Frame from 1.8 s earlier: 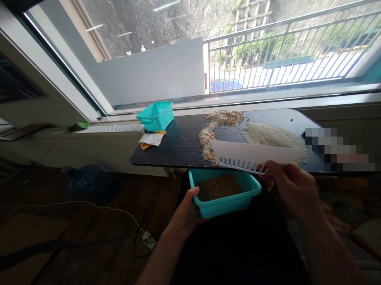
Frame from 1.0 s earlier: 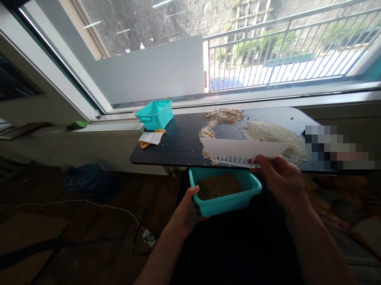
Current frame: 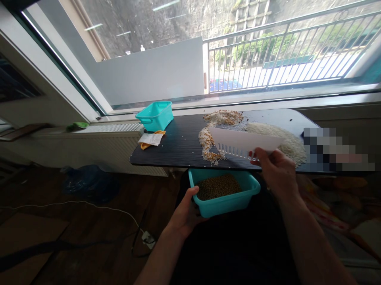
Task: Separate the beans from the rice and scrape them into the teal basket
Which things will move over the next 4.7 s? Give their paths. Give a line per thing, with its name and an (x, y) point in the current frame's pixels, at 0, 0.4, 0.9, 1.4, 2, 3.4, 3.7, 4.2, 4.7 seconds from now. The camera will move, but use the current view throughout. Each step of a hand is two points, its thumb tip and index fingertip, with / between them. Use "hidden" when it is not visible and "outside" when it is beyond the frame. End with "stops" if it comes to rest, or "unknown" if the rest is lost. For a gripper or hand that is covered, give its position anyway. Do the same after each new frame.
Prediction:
white slotted plastic scraper: (244, 145) (242, 148) (247, 152) (254, 157) (250, 151) (236, 155) (254, 152) (235, 146) (235, 149)
right hand: (254, 148)/(255, 153) (252, 151)/(253, 155) (258, 156)/(258, 160) (265, 160)/(265, 165) (260, 156)/(261, 163) (252, 159)/(252, 163) (265, 158)/(267, 165) (250, 148)/(249, 151) (250, 150)/(250, 152)

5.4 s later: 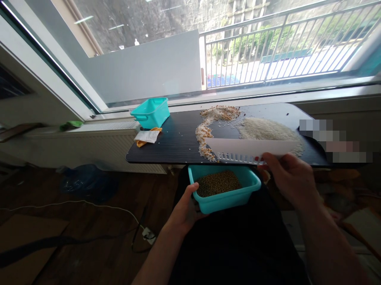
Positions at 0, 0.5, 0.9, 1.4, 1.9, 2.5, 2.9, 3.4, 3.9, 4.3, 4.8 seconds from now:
white slotted plastic scraper: (248, 150) (238, 149) (252, 143) (242, 138) (245, 140) (238, 141) (238, 143) (238, 147) (224, 149) (231, 146) (248, 144)
right hand: (262, 153)/(264, 161) (252, 153)/(252, 158) (263, 146)/(264, 154) (251, 139)/(252, 145) (255, 142)/(255, 147) (250, 143)/(250, 148) (250, 144)/(251, 150) (251, 148)/(251, 152) (236, 153)/(236, 158) (242, 152)/(243, 158) (256, 152)/(256, 158)

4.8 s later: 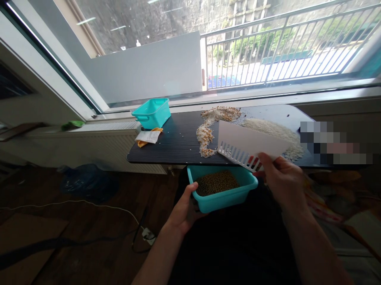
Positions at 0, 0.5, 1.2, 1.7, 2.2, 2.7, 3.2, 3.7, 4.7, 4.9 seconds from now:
white slotted plastic scraper: (248, 145) (238, 134) (234, 134) (234, 140) (234, 143) (237, 147) (231, 146) (241, 151) (224, 150) (228, 150)
right hand: (256, 153)/(256, 159) (247, 137)/(249, 144) (244, 139)/(243, 144) (246, 143)/(244, 147) (247, 147)/(246, 150) (249, 150)/(248, 153) (244, 149)/(243, 152) (256, 153)/(256, 158) (234, 155)/(233, 158) (238, 155)/(238, 159)

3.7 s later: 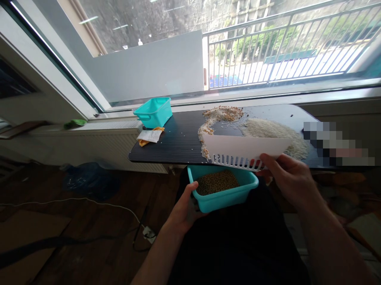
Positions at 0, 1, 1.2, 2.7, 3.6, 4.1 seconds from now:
teal basket with green beans: (222, 188) (222, 188) (221, 188) (217, 186) (217, 186) (211, 185)
white slotted plastic scraper: (243, 151) (226, 150) (230, 150) (231, 144) (228, 145) (215, 146)
left hand: (196, 181)/(204, 183) (195, 181)/(203, 183) (195, 181)/(203, 183) (191, 180)/(200, 182) (192, 180)/(200, 182) (187, 181)/(196, 181)
right hand: (259, 153)/(258, 158) (236, 155)/(235, 158) (241, 155)/(240, 159) (243, 147)/(242, 152) (242, 149)/(240, 155) (227, 149)/(228, 154)

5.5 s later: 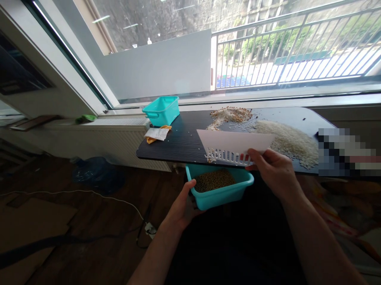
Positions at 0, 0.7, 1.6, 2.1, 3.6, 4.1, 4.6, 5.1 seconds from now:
white slotted plastic scraper: (233, 146) (237, 144) (242, 143) (239, 139) (230, 143) (232, 148) (218, 149) (247, 141)
right hand: (246, 150)/(245, 155) (249, 150)/(248, 155) (253, 151)/(254, 158) (248, 144)/(246, 149) (244, 147)/(241, 150) (245, 152)/(244, 154) (229, 155)/(226, 158) (254, 150)/(253, 156)

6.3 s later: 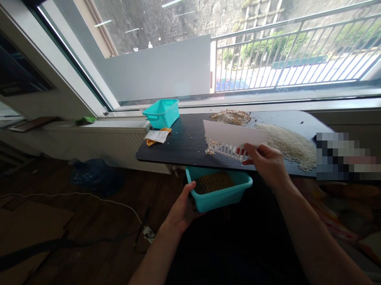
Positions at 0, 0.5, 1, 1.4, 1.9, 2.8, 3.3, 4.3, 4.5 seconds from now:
white slotted plastic scraper: (233, 139) (230, 142) (224, 144) (227, 148) (235, 141) (265, 139) (254, 137) (251, 130) (278, 131)
right hand: (243, 145)/(241, 150) (242, 146)/(240, 151) (235, 147)/(234, 151) (239, 152)/(238, 155) (243, 149)/(240, 152) (267, 147)/(264, 156) (258, 146)/(255, 153) (256, 136)/(260, 132) (285, 138)/(278, 144)

